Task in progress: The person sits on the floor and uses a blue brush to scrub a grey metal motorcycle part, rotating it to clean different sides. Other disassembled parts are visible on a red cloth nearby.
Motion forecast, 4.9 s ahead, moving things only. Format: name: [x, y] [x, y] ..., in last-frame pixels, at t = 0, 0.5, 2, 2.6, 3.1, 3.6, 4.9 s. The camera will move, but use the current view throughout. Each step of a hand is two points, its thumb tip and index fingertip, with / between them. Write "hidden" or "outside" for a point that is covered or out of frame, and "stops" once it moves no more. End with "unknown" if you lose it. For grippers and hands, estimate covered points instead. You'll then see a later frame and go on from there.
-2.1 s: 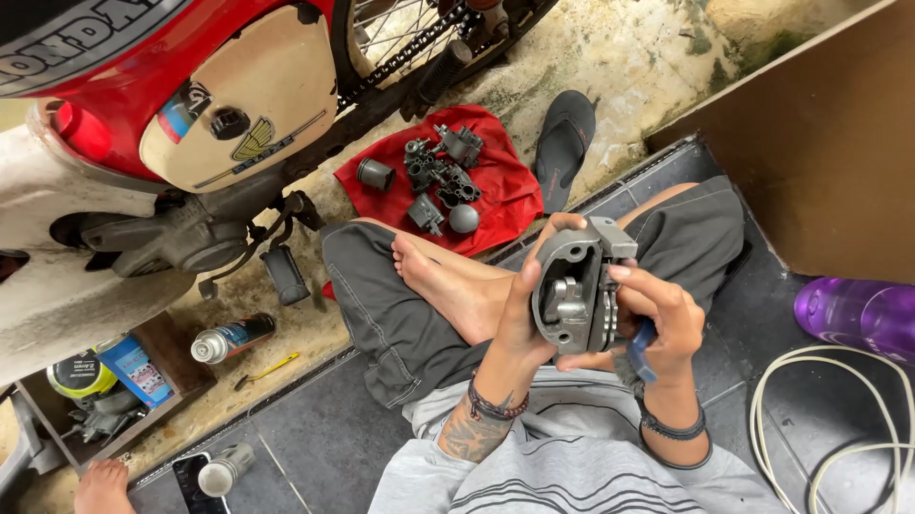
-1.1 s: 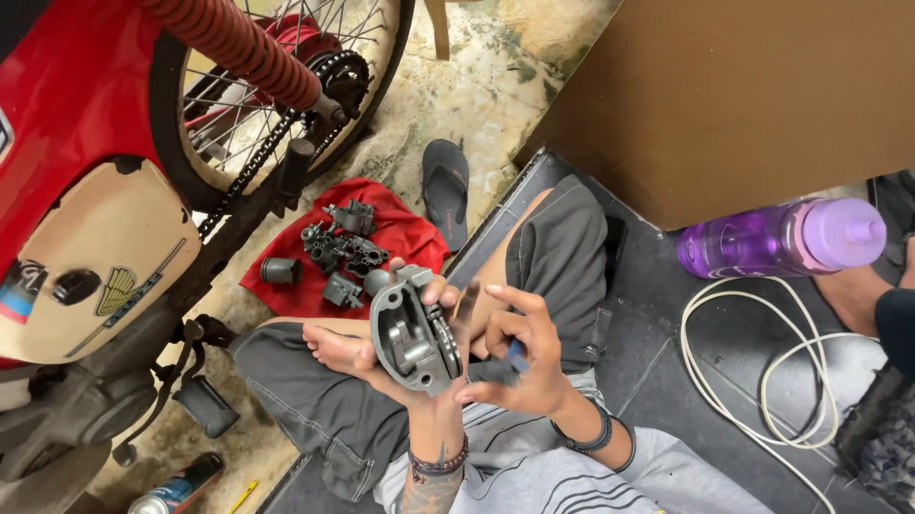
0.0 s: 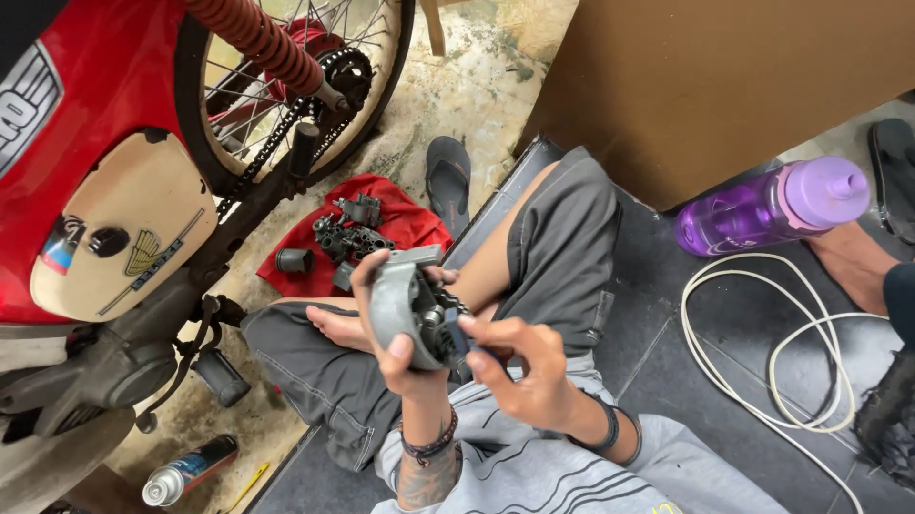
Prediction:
grey metal motorcycle part: [410, 310] [406, 330] [399, 272] [383, 269] [367, 268] [342, 276] [368, 285]
blue brush: [456, 336] [453, 334] [485, 272] [451, 268] [436, 308] [456, 312] [498, 266]
left hand: [409, 337]/[386, 256] [403, 361]/[392, 269] [417, 281]/[382, 228] [386, 281]/[367, 228] [358, 278]/[364, 217] [349, 288]/[320, 254] [382, 315]/[366, 257]
right hand: [474, 356]/[467, 322] [472, 359]/[466, 327] [493, 289]/[490, 258] [461, 278]/[460, 260] [404, 318]/[409, 284] [460, 328]/[465, 308] [461, 282]/[476, 277]

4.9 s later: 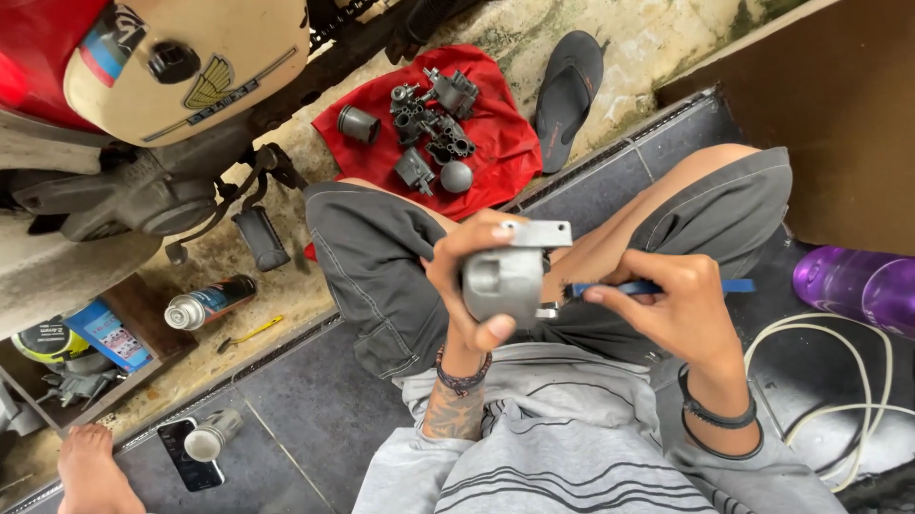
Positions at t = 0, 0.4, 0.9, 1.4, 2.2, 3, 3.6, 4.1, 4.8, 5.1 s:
grey metal motorcycle part: [508, 276] [489, 269] [486, 255] [539, 263] [537, 249] [482, 245] [513, 267] [536, 281] [522, 268] [500, 257]
blue brush: [650, 287] [598, 304] [543, 302] [569, 276] [576, 239] [570, 302] [604, 242] [607, 254] [596, 275] [594, 298]
left hand: [517, 325]/[514, 236] [470, 311]/[490, 216] [466, 278]/[471, 195] [536, 283]/[541, 198] [535, 254]/[533, 169] [442, 246]/[470, 172] [488, 279]/[523, 181] [505, 296]/[552, 194] [487, 275]/[524, 190] [477, 289]/[493, 195]
right hand: [593, 285]/[612, 284] [581, 305]/[591, 297] [557, 325]/[557, 324] [588, 299]/[583, 293] [588, 277]/[581, 257] [580, 315]/[575, 296] [594, 247]/[609, 229] [595, 267]/[609, 249] [586, 270]/[596, 285] [591, 297]/[601, 305]

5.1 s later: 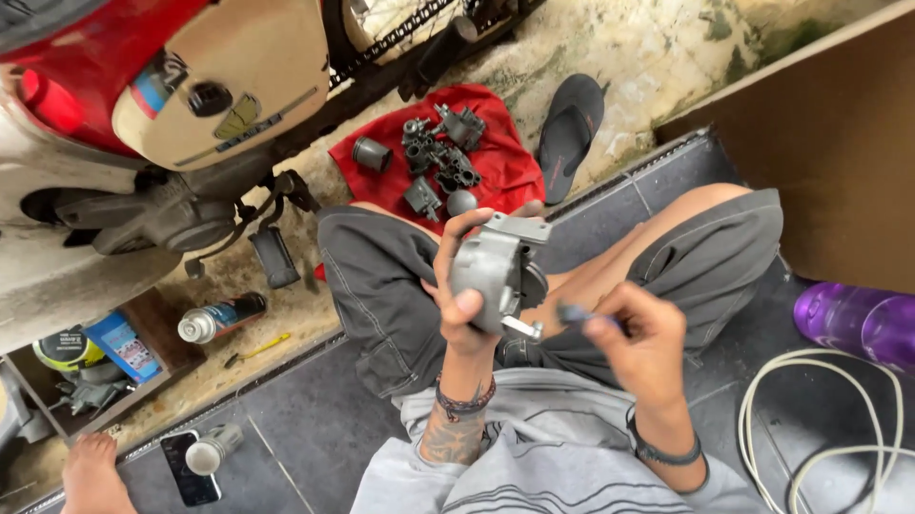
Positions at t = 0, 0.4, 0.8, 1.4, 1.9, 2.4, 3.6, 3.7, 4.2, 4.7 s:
grey metal motorcycle part: [495, 274] [480, 275] [499, 289] [501, 288] [498, 278] [510, 263] [520, 336] [526, 341] [536, 361] [544, 370]
blue brush: [586, 317] [561, 304] [551, 310] [586, 311] [607, 295] [644, 238] [680, 272] [675, 271] [664, 284] [686, 280]
left hand: [472, 303]/[491, 217] [472, 319]/[470, 223] [517, 330]/[494, 245] [510, 328]/[492, 243] [499, 308]/[489, 225] [514, 270]/[510, 203] [535, 369]/[515, 277] [529, 375]/[513, 277] [531, 399]/[533, 287] [518, 402]/[526, 408]
right hand: [583, 316]/[594, 325] [570, 312]/[567, 327] [552, 322]/[557, 331] [596, 331]/[576, 332] [623, 302]/[614, 324] [649, 254]/[650, 260] [702, 273]/[684, 278] [713, 261]/[682, 265] [615, 322]/[658, 291] [632, 301]/[681, 285]

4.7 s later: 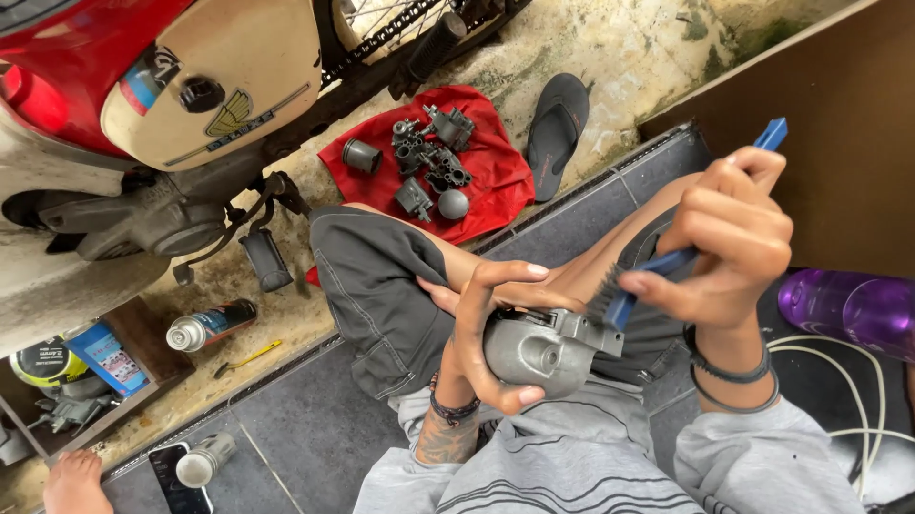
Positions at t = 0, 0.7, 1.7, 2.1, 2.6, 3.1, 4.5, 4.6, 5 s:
grey metal motorcycle part: [542, 354] [549, 333] [528, 236] [506, 235] [522, 228] [536, 239] [539, 282] [545, 283] [546, 280]
blue brush: [676, 257] [681, 287] [567, 305] [596, 279] [658, 245] [671, 245] [688, 227] [689, 269] [682, 266]
left hand: [518, 386]/[526, 392] [547, 360]/[541, 254] [489, 229]/[543, 169] [501, 260]/[537, 181] [465, 208]/[544, 181] [525, 234]/[562, 192] [503, 285]/[580, 240] [509, 289]/[585, 242] [508, 279]/[586, 243]
right hand: [626, 278]/[672, 265] [651, 308]/[668, 287] [563, 319]/[562, 288] [604, 295]/[597, 259] [622, 302]/[615, 242] [550, 346]/[594, 297] [580, 386]/[588, 274] [548, 419]/[588, 346] [551, 412]/[583, 350]

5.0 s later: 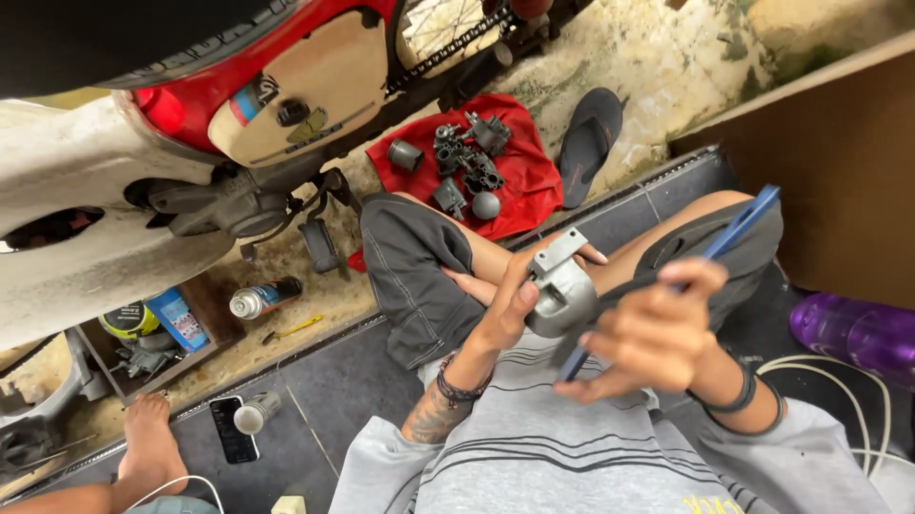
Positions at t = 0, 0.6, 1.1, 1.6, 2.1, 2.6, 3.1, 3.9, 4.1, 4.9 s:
grey metal motorcycle part: [562, 288] [572, 295] [578, 301] [576, 297] [572, 296] [529, 267] [553, 305] [534, 355] [531, 346] [511, 345]
blue brush: [669, 286] [719, 227] [707, 253] [684, 291] [670, 309] [711, 259] [657, 363] [660, 418] [652, 396] [648, 379]
left hand: [533, 287]/[597, 261] [556, 281]/[608, 269] [568, 279]/[609, 266] [557, 270]/[590, 270] [547, 250]/[608, 248] [493, 235]/[562, 232] [526, 257]/[594, 277] [487, 310]/[577, 292] [489, 317]/[582, 297] [464, 303]/[546, 303]
right hand: [558, 387]/[587, 344] [602, 338]/[636, 293] [602, 380]/[623, 359] [573, 396]/[595, 359] [557, 380]/[584, 367] [595, 332]/[639, 286] [618, 408]/[628, 322] [582, 437]/[597, 394] [586, 390]/[600, 369] [598, 353]/[576, 349]

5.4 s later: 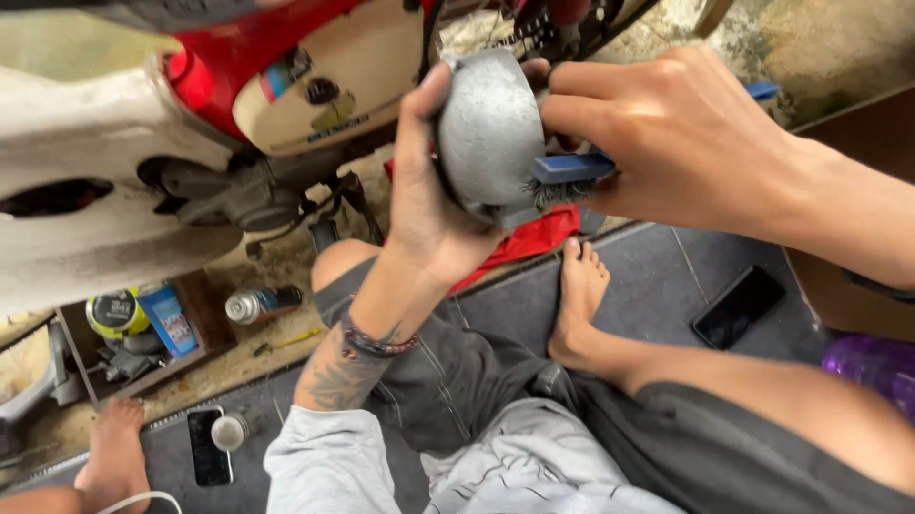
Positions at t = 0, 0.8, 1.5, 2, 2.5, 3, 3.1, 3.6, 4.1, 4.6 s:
grey metal motorcycle part: [490, 137] [502, 88] [530, 100] [537, 106] [542, 95] [538, 108] [526, 103] [508, 117] [510, 91] [487, 74]
blue brush: [608, 160] [652, 79] [638, 120] [626, 103] [606, 99] [608, 43] [611, 41] [652, 44] [665, 54] [655, 15]
left hand: [443, 68]/[541, 68] [471, 53]/[550, 44] [508, 74]/[570, 67] [513, 78]/[573, 80] [487, 81]/[541, 86] [485, 101]/[567, 100] [472, 104]/[551, 91] [477, 109]/[538, 85] [474, 53]/[519, 21] [474, 69]/[524, 39]
right hand: [592, 167]/[579, 137] [584, 176]/[631, 58] [541, 196]/[574, 167] [530, 174]/[561, 158] [518, 198]/[549, 145] [520, 179]/[555, 94] [509, 183]/[545, 115] [506, 201]/[552, 134] [500, 182]/[538, 147] [493, 154]/[536, 138]

